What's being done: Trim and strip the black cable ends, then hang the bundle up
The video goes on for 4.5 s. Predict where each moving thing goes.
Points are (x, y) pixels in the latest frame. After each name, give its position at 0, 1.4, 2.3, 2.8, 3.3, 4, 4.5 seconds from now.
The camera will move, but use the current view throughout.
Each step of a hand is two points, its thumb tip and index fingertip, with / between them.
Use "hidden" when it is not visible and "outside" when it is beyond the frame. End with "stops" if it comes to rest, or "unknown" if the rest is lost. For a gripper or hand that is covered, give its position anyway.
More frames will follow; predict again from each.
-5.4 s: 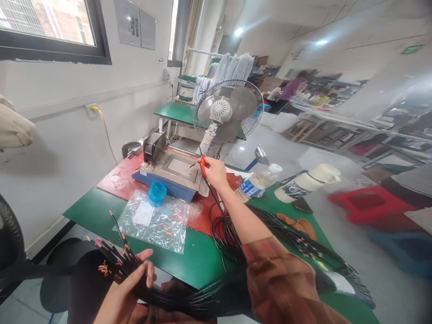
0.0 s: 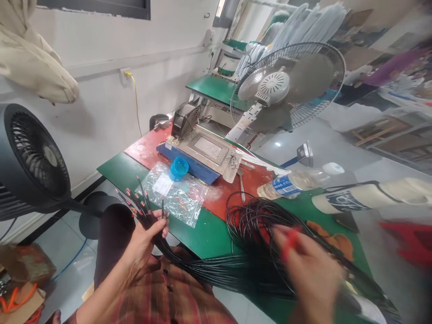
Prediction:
bundle of black cables: (219, 270) (218, 269) (213, 268) stops
red-handled scissors: (290, 241) (188, 229) (186, 213) (187, 212) stops
left hand: (175, 219)/(175, 215) (183, 212)/(182, 212) (185, 217)/(185, 215) (185, 216)/(185, 218) (185, 216)/(185, 218) (184, 220)/(185, 223) (185, 223)/(186, 226)
right hand: (282, 233)/(279, 234) (189, 228)/(201, 236) (185, 210)/(187, 219) (187, 208)/(186, 218) (186, 210)/(186, 218) (187, 210)/(187, 222) (189, 211)/(189, 221)

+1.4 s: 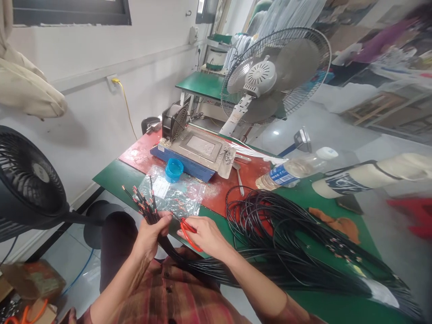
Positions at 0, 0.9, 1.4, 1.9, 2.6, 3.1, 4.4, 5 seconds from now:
bundle of black cables: (219, 270) (213, 270) (210, 270) (210, 271) (212, 271) (212, 271) (210, 273) (214, 278)
red-handled scissors: (187, 232) (183, 216) (183, 215) (183, 217) (183, 217) (186, 216) (185, 224) (179, 227)
left hand: (180, 215)/(179, 215) (182, 220)/(183, 218) (181, 219)/(182, 221) (181, 220)/(182, 221) (181, 223)/(182, 227) (182, 227)/(184, 229) (177, 218)/(179, 218) (168, 216)/(170, 213)
right hand: (188, 231)/(201, 237) (181, 213)/(185, 222) (182, 211)/(184, 221) (181, 214)/(184, 222) (183, 213)/(184, 225) (185, 215)/(186, 224) (185, 225)/(188, 227) (185, 224)/(182, 223)

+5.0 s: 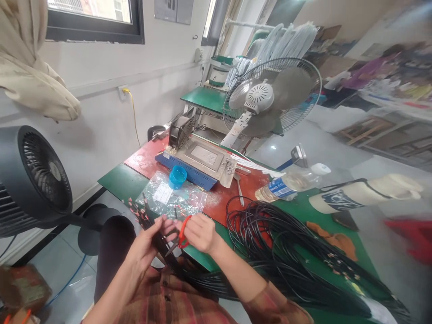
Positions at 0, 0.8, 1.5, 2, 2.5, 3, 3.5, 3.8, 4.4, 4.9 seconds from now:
bundle of black cables: (216, 284) (214, 276) (214, 262) (217, 260) (212, 258) stops
red-handled scissors: (183, 230) (193, 174) (188, 176) (222, 146) (216, 148) stops
single black cable: (173, 245) (209, 205) (205, 205) (233, 183) (227, 181) stops
right hand: (189, 228)/(186, 227) (195, 171)/(195, 173) (194, 174)/(195, 179) (227, 147)/(226, 148) (220, 151)/(222, 153) stops

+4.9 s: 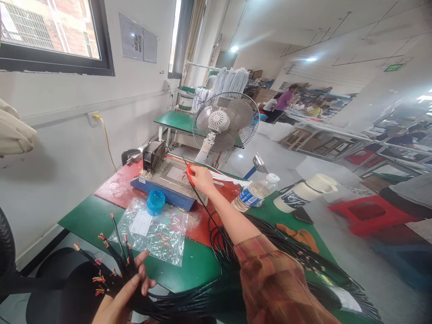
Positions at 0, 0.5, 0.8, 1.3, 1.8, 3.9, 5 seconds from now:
bundle of black cables: (199, 301) (200, 302) (200, 302) (200, 303) (203, 304) (203, 313) (193, 315)
red-handled scissors: (189, 172) (188, 173) (190, 173) (196, 173) (196, 177) (275, 262) (167, 243)
left hand: (145, 270)/(152, 250) (145, 272)/(151, 250) (147, 274)/(152, 252) (146, 272)/(153, 251) (148, 273)/(153, 255) (144, 264)/(146, 263) (155, 260)/(154, 264)
right hand: (195, 173)/(194, 175) (193, 174)/(193, 177) (195, 173)/(197, 177) (199, 173)/(202, 179) (196, 176)/(196, 180) (249, 248)/(249, 239) (165, 244)/(166, 251)

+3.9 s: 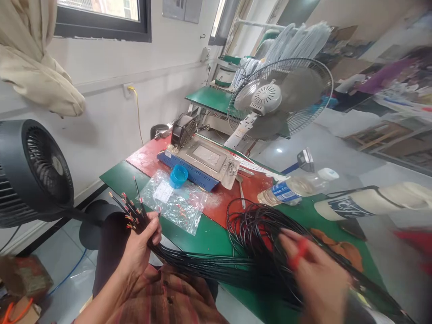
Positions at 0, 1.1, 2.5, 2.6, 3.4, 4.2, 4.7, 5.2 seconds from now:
bundle of black cables: (213, 268) (203, 267) (208, 264) (207, 266) (204, 269) (197, 266) (197, 271) (203, 267)
red-handled scissors: (299, 253) (187, 208) (188, 217) (186, 211) (180, 215) (177, 219) (174, 222) (180, 215)
left hand: (166, 218)/(168, 218) (175, 218)/(173, 222) (176, 212)/(177, 211) (177, 215)/(177, 215) (174, 216)/(174, 223) (174, 216)/(174, 223) (173, 215)/(174, 221) (176, 219)/(177, 227)
right hand: (270, 233)/(271, 226) (185, 207)/(185, 214) (184, 215)/(189, 224) (183, 206)/(184, 217) (179, 211)/(180, 219) (179, 212)/(178, 223) (172, 222)/(181, 228) (177, 215)/(180, 220)

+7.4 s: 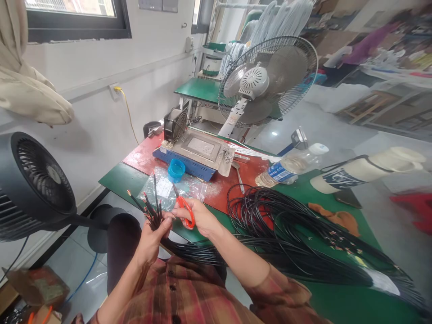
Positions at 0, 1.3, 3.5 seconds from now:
bundle of black cables: (209, 254) (201, 259) (210, 253)
red-handled scissors: (184, 209) (177, 221) (188, 166)
left hand: (179, 218)/(179, 220) (171, 212)/(173, 210) (165, 217)/(171, 220)
right hand: (180, 212)/(186, 213) (177, 217)/(180, 220) (192, 165)/(192, 170)

